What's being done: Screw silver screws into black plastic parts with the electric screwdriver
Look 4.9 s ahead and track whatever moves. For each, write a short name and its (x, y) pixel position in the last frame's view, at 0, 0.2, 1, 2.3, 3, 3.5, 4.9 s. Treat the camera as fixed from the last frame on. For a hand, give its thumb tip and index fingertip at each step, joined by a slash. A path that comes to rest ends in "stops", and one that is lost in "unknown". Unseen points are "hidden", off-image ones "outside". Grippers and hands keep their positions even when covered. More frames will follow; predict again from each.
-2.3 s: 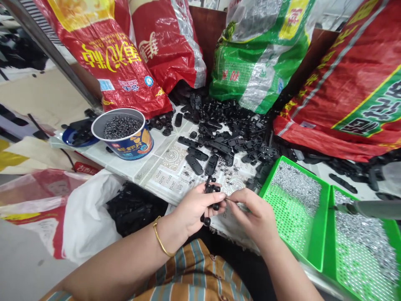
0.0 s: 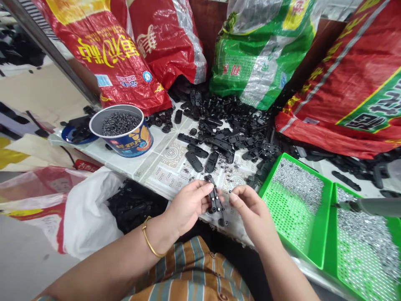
black plastic clamp-arm mechanism: (214, 199) (214, 205) (215, 205) (212, 204) (198, 194) (201, 183) (205, 185)
left hand: (214, 186)/(214, 190) (214, 188)/(213, 191) (221, 191)/(218, 193) (217, 195)/(213, 190) (198, 185)/(199, 189) (207, 185)/(208, 182) (212, 194)/(212, 188)
right hand: (230, 194)/(232, 200) (225, 196)/(230, 202) (221, 193)/(227, 198) (220, 194)/(227, 200) (230, 172)/(228, 174) (216, 185)/(216, 185) (211, 192)/(216, 197)

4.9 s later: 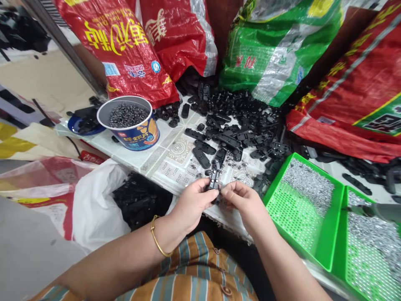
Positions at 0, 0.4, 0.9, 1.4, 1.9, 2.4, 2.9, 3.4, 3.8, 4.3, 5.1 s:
black plastic clamp-arm mechanism: (214, 182) (224, 191) (242, 189) (245, 186) (244, 185) (240, 200) (242, 197) (237, 195) (236, 194) stops
black plastic oblong housing: (201, 158) (201, 158) (204, 160) (205, 156) (216, 176) (215, 177) (220, 190) (223, 191) (223, 189) (221, 188) (221, 182)
left hand: (222, 192)/(221, 185) (225, 195)/(227, 188) (206, 163)/(215, 159) (202, 158)/(209, 156) (229, 177)/(228, 169) (229, 183)/(226, 175) (229, 180)/(230, 178) (230, 184)/(230, 180) (231, 182)/(233, 177) (231, 182)/(233, 177) (237, 196)/(237, 177)
right hand: (220, 189)/(225, 195) (232, 183)/(221, 185) (238, 182)/(240, 183) (241, 182)/(243, 188) (239, 181)/(239, 178) (233, 193)/(233, 192) (240, 185)/(237, 189) (233, 184)/(233, 190) (233, 186)/(233, 181) (232, 186)/(235, 183) (238, 186)/(239, 182)

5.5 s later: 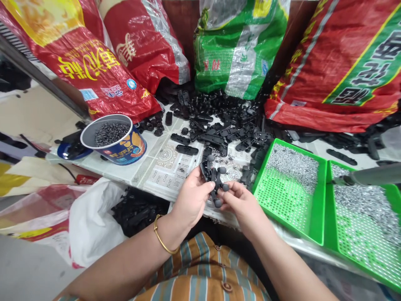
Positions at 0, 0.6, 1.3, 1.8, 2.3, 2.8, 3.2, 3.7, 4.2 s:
black plastic clamp-arm mechanism: (217, 184) (216, 184) (216, 185) (216, 188) (217, 187) (217, 189) (217, 190) (213, 190) (210, 190)
black plastic oblong housing: (207, 172) (206, 171) (206, 174) (207, 178) (212, 183) (212, 184) (214, 184) (210, 188) (208, 185)
left hand: (218, 184)/(214, 167) (216, 181)/(210, 160) (216, 183)/(201, 159) (217, 186)/(206, 163) (220, 192)/(211, 166) (220, 192)/(214, 168) (219, 190)/(216, 168) (216, 187)/(215, 173) (213, 189)/(213, 171)
right hand: (218, 191)/(223, 192) (216, 193)/(219, 193) (215, 195)/(219, 192) (226, 184)/(227, 179) (220, 182)/(225, 183) (219, 183)/(224, 174) (216, 183)/(220, 174) (215, 183)/(217, 181) (215, 184)/(218, 185)

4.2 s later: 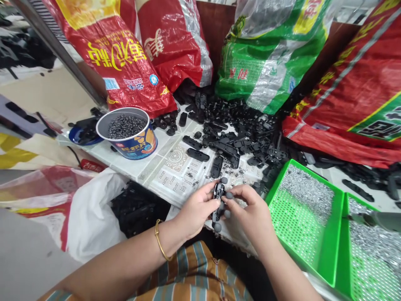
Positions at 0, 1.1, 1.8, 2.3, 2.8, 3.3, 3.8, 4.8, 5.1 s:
black plastic clamp-arm mechanism: (219, 203) (217, 201) (233, 208) (232, 208) (222, 190) (220, 189) (223, 190) (228, 188) (231, 189)
black plastic oblong housing: (217, 196) (213, 200) (228, 203) (228, 201) (219, 193) (216, 192) (218, 192) (228, 194) (231, 195)
black plastic cover plate: hidden (273, 172) (255, 195) (252, 191) (227, 202) (223, 198) (224, 197) (232, 196) (235, 198)
left hand: (223, 203)/(224, 182) (219, 202)/(217, 182) (237, 209)/(232, 183) (238, 210)/(231, 182) (226, 204)/(218, 176) (220, 191)/(213, 176) (221, 192)/(215, 178) (221, 190)/(220, 183) (225, 191)/(222, 183)
right hand: (225, 198)/(228, 199) (276, 168)/(274, 169) (259, 201)/(255, 196) (255, 196)/(253, 193) (231, 203)/(233, 197) (233, 206)/(235, 210) (232, 203)/(236, 209) (243, 198)/(238, 196) (248, 200)/(245, 197)

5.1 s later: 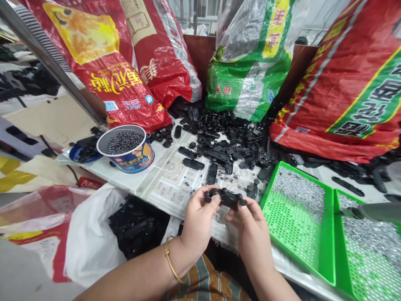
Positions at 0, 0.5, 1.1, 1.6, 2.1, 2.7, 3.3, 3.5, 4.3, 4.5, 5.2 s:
black plastic clamp-arm mechanism: (224, 194) (225, 194) (222, 199) (225, 206) (230, 203) (235, 208) (233, 212) (232, 212) (250, 217) (258, 224) (257, 205)
black plastic oblong housing: (224, 200) (225, 200) (223, 202) (226, 213) (229, 210) (234, 214) (231, 219) (230, 218) hidden hidden hidden
black plastic cover plate: (228, 201) (229, 201) (226, 203) (226, 218) (229, 214) (235, 218) (232, 223) (231, 223) (248, 231) (256, 234) (252, 225)
gray electric screwdriver: (380, 212) (380, 212) (380, 212) (380, 212) (380, 212) (380, 212) (380, 212) (380, 212) (380, 212) outside outside
left hand: (218, 195)/(215, 189) (220, 195)/(216, 188) (218, 192)/(214, 188) (221, 202)/(232, 204) (219, 211)/(220, 206) (224, 219)/(224, 215) (221, 224)/(221, 221) (224, 225)/(219, 223) (254, 232)/(246, 233) (260, 230)/(256, 233) (257, 224)/(252, 224)
right hand: (240, 203)/(238, 201) (238, 207)/(238, 204) (229, 217)/(232, 209) (240, 218)/(237, 213) (244, 219)/(245, 213) (249, 223)/(249, 216) (246, 228)/(247, 221) (246, 226)/(246, 222) outside (400, 207)/outside outside/(392, 227)

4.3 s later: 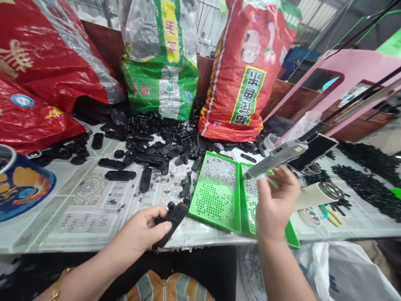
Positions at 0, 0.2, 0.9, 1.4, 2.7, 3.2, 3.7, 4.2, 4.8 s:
black plastic clamp-arm mechanism: (173, 210) (182, 212) (183, 195) (183, 196) (182, 194) (183, 196) (184, 200) (185, 210) hidden
black plastic cover plate: (170, 224) (180, 222) (180, 215) (179, 214) (183, 211) (184, 212) (184, 220) (181, 230) (187, 230)
gray electric screwdriver: (277, 158) (278, 159) (279, 189) (271, 181) (252, 190) (247, 210) (291, 199) (278, 191) (288, 195)
left hand: (174, 223)/(170, 227) (182, 218)/(182, 221) (182, 213)/(182, 214) (181, 211)/(180, 213) (186, 209)/(185, 211) (186, 214)/(185, 214) (186, 215)/(185, 205) (185, 214)/(180, 214) (193, 219)/(190, 217)
right hand: (257, 179)/(278, 165) (257, 164)/(275, 159) (263, 188)/(249, 179) (255, 181)/(244, 175) (239, 195)/(216, 192) (226, 221)/(203, 212) (293, 203)/(261, 183) (262, 190)/(249, 182) (290, 197)/(258, 182)

